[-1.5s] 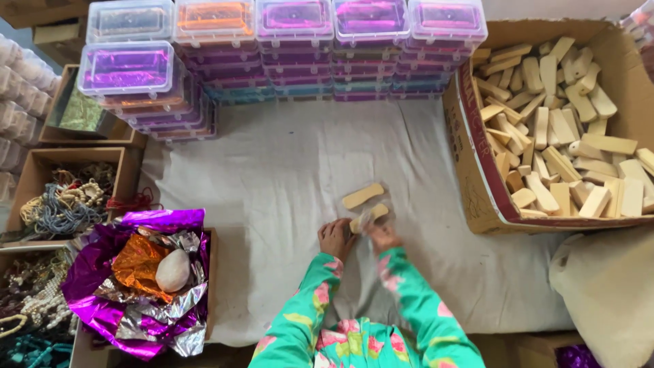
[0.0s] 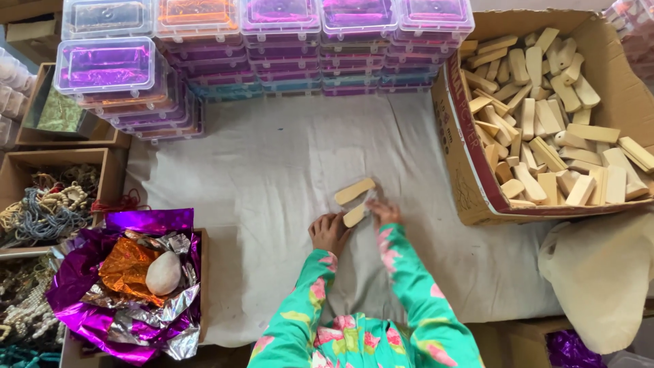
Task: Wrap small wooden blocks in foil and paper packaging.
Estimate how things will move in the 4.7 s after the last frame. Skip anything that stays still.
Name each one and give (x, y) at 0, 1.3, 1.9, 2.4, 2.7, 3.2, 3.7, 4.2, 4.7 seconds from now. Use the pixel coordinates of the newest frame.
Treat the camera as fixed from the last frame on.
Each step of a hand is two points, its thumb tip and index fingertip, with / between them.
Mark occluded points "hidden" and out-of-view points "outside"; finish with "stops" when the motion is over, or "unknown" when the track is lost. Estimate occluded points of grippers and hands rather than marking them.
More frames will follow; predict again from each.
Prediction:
pale wooden block: (355, 190) (355, 190) (355, 190) (355, 190) (355, 190) (355, 190) (355, 190) (358, 189) (341, 183)
folded white paper: (370, 200) (376, 212) (379, 216) (380, 216) (376, 211) (368, 205) (411, 204) stops
left hand: (350, 231)/(341, 213) (346, 226)/(347, 214) (357, 233)/(351, 219) (352, 230)/(345, 214) (351, 229)/(342, 214) (350, 228)/(342, 212) (352, 228)/(341, 212) (347, 204)/(344, 187) (325, 189)/(326, 190)
right hand: (373, 214)/(363, 205) (379, 211)/(373, 202) (379, 220)/(372, 211) (381, 219)/(374, 211) (377, 220)/(370, 212) (371, 219)/(364, 209) (400, 221)/(408, 202) (399, 220)/(409, 200) (390, 209)/(406, 183)

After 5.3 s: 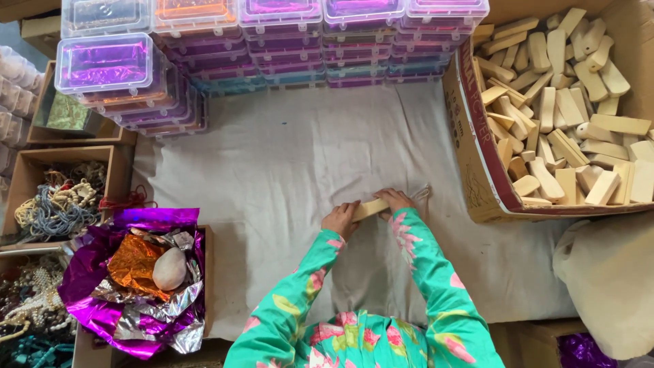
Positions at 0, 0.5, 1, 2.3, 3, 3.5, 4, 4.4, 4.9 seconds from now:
pale wooden block: (369, 209) (358, 206) (359, 208) (357, 210) (356, 197) (355, 200) (349, 196) stops
pale wooden block: (370, 215) hidden hidden hidden hidden hidden hidden (349, 204) (349, 204)
left hand: (358, 224)/(357, 199) (346, 218)/(344, 189) (345, 219)/(347, 200) (342, 221)/(345, 191) (342, 209)/(342, 188) (340, 216)/(335, 187) (328, 224)/(305, 203) (334, 213)/(308, 195) (339, 223)/(311, 195)
right hand: (380, 214)/(374, 194) (372, 215)/(368, 197) (372, 217)/(365, 200) (369, 221)/(362, 200) (371, 207)/(365, 191) (372, 216)/(374, 178) (379, 213)/(390, 193) (367, 209)/(376, 191) (375, 202)/(376, 190)

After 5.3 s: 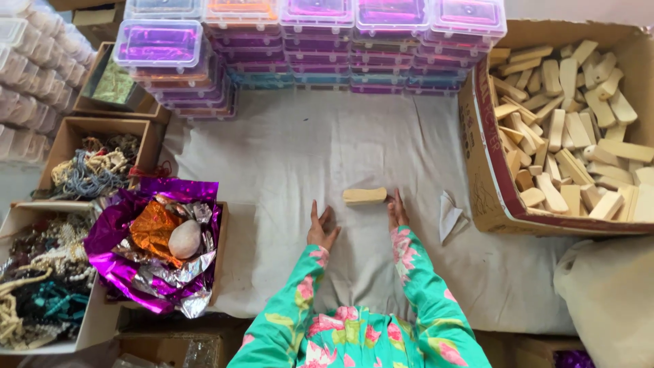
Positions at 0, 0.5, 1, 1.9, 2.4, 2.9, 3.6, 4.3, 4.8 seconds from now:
orange and silver foil sheet: (156, 231) (156, 231) (156, 231) (156, 231) (166, 218) (127, 219) (365, 240) (353, 242) (341, 240)
left hand: (340, 228)/(313, 201) (337, 241)/(323, 212) (340, 251)/(339, 232) (155, 247)/(146, 244) (161, 229)/(141, 217) (96, 227)/(95, 229) (337, 262)/(334, 247) (181, 230)/(176, 230) (256, 231)/(241, 215)
right hand: (392, 203)/(398, 188) (397, 204)/(394, 188) (377, 209)/(379, 189) (279, 267)/(274, 250) (286, 283)/(279, 268) (310, 279)/(304, 267) (378, 245)/(377, 239) (366, 246)/(369, 237) (358, 240)/(362, 241)

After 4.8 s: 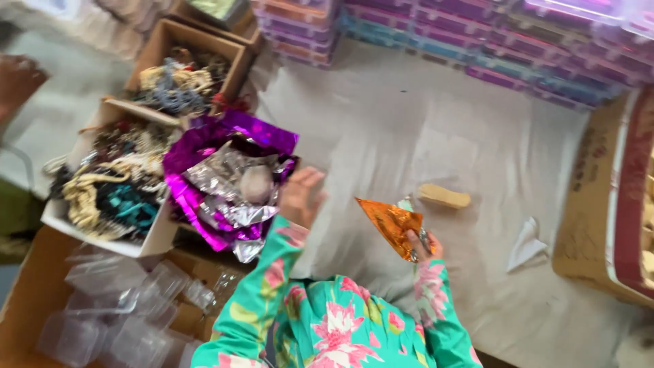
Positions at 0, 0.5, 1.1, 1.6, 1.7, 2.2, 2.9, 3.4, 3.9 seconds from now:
orange and silver foil sheet: (394, 226) (428, 232) (401, 207) (405, 224) (401, 228) (403, 230) (405, 227) (412, 218) (411, 221)
left hand: (327, 194)/(318, 174) (392, 244)/(389, 237) (391, 265)/(391, 258) (344, 264)/(342, 260) (324, 272)/(322, 269) (326, 291)/(324, 289) (408, 267)/(403, 242) (360, 259)/(356, 237) (359, 258)/(357, 239)
right hand: (414, 234)/(416, 235) (461, 234)/(451, 231) (421, 236)/(415, 231) (418, 241)/(420, 231) (417, 242)/(418, 231) (417, 242)/(418, 231) (423, 236)/(420, 232) (428, 234)/(427, 229) (428, 235)/(427, 228)

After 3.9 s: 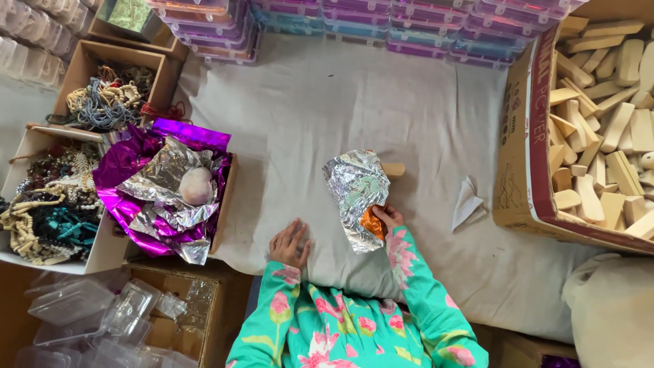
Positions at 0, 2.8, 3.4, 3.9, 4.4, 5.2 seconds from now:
blue foil piece: hidden (279, 305) (321, 152) (324, 155) (280, 199) (190, 288)
left hand: (309, 241)/(303, 224) (282, 346)/(282, 331) (300, 170)/(305, 156) (319, 161)/(321, 155) (326, 152)/(310, 140) (350, 188)/(323, 145)

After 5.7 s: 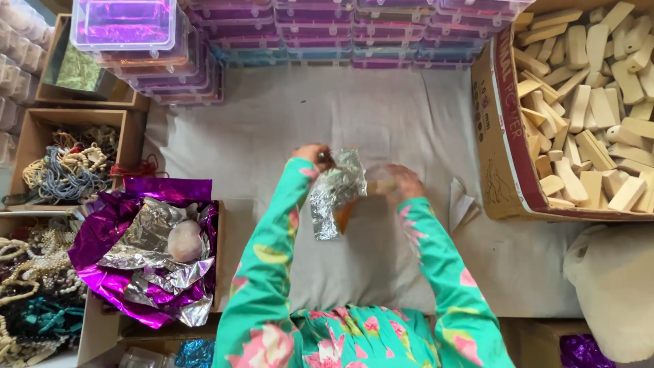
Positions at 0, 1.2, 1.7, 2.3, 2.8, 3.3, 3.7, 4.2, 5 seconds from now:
pale wooden block: (379, 187) (366, 187) (356, 202) (361, 202) stops
pale wooden block: hidden (362, 195) (355, 208) (362, 210) (359, 208) (360, 210) (359, 209) stops
orange and silver foil sheet: (337, 192) (344, 173) (342, 174) (342, 174) (355, 177) (356, 177) (356, 177) (355, 171) (354, 169)
left hand: (333, 169)/(331, 159) (380, 224)/(343, 197) (346, 205)/(337, 191) (339, 224)/(328, 200) (346, 228)/(317, 192) (347, 222)/(339, 197) (352, 222)/(327, 193) (349, 220)/(348, 219) (349, 211)/(348, 194)
right hand: (380, 191)/(386, 167) (366, 203)/(371, 182) (364, 213)/(360, 193) (371, 219)/(367, 195) (368, 215)/(365, 192) (369, 218)/(367, 192) (372, 219)/(368, 194) (369, 217)/(369, 191) (368, 214)/(366, 191)

